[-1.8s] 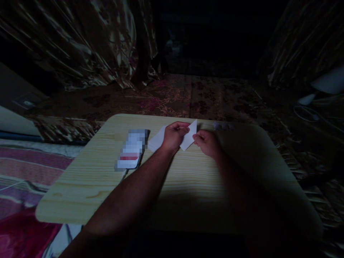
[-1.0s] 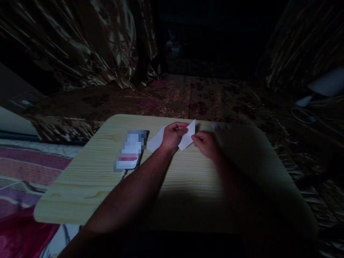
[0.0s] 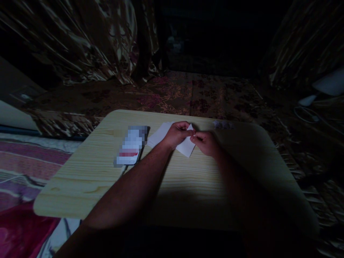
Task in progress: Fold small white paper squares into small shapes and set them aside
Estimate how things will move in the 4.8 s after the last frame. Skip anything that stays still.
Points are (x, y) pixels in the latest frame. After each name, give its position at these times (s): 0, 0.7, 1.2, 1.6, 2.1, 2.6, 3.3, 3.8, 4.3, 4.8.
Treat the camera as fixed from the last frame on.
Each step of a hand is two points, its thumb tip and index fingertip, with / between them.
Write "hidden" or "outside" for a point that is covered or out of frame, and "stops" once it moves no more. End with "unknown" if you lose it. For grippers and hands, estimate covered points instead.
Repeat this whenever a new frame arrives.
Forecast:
folded white paper square: (187, 145) (187, 145) (187, 144) (187, 144) (187, 144) (188, 143) (192, 144) (189, 140) (192, 144) (196, 137)
left hand: (197, 133)/(192, 132) (196, 133)/(193, 133) (194, 130)/(190, 129) (193, 128)/(190, 127) (189, 123)/(187, 124) (195, 130)/(191, 129) (195, 129)/(192, 130) (190, 124)/(185, 125) (195, 129)/(190, 130) (197, 134)/(197, 129)
right hand: (191, 138)/(196, 144) (191, 137)/(199, 144) (191, 137)/(198, 144) (190, 138)/(199, 144) (190, 139)/(198, 145) (192, 137)/(199, 143) (196, 136)/(197, 138) (196, 137)/(198, 140) (194, 135)/(196, 135) (199, 129)/(202, 131)

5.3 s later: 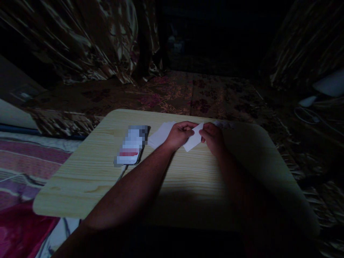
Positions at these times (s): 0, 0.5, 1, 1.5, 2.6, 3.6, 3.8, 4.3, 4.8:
folded white paper square: (194, 138) (193, 140) (192, 140) (192, 142) (199, 143) (200, 144) (200, 142) stops
left hand: (196, 133)/(198, 126) (195, 133)/(197, 128) (195, 132)/(197, 129) (200, 132)/(199, 130) (198, 133)/(197, 130) (197, 135)/(193, 136) (197, 134)/(193, 133) (198, 133)/(195, 129) (199, 133)/(194, 130)

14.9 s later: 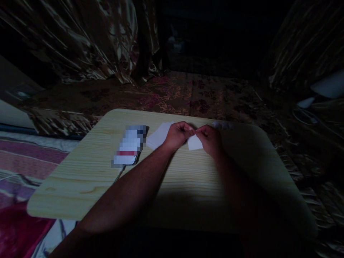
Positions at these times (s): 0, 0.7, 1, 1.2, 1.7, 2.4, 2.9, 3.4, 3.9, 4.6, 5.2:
left hand: (198, 133)/(193, 132) (194, 130)/(192, 131) (194, 130)/(193, 132) (195, 130)/(192, 132) (194, 131)/(193, 132) (197, 129)/(190, 134) (193, 124)/(191, 133) (196, 130)/(192, 135) (195, 131)/(192, 134) (196, 135)/(192, 138) (195, 132)/(193, 135)

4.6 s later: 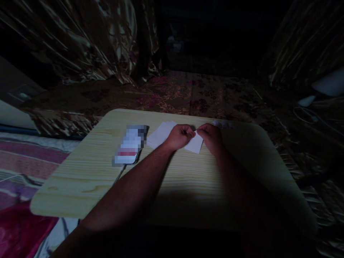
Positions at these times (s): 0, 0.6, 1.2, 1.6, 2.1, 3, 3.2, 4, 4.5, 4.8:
folded white paper square: (195, 143) (192, 142) (191, 140) (192, 138) (193, 139) (194, 139) (195, 139) (195, 140) (195, 140) (196, 132)
right hand: (198, 131)/(198, 132) (199, 132)/(198, 132) (198, 131)/(197, 132) (200, 130)/(198, 131) (198, 131)/(198, 132) (199, 131)/(199, 132) (199, 130)/(198, 131) (198, 132)/(198, 133) (198, 132)/(197, 133) (203, 126)/(203, 128)

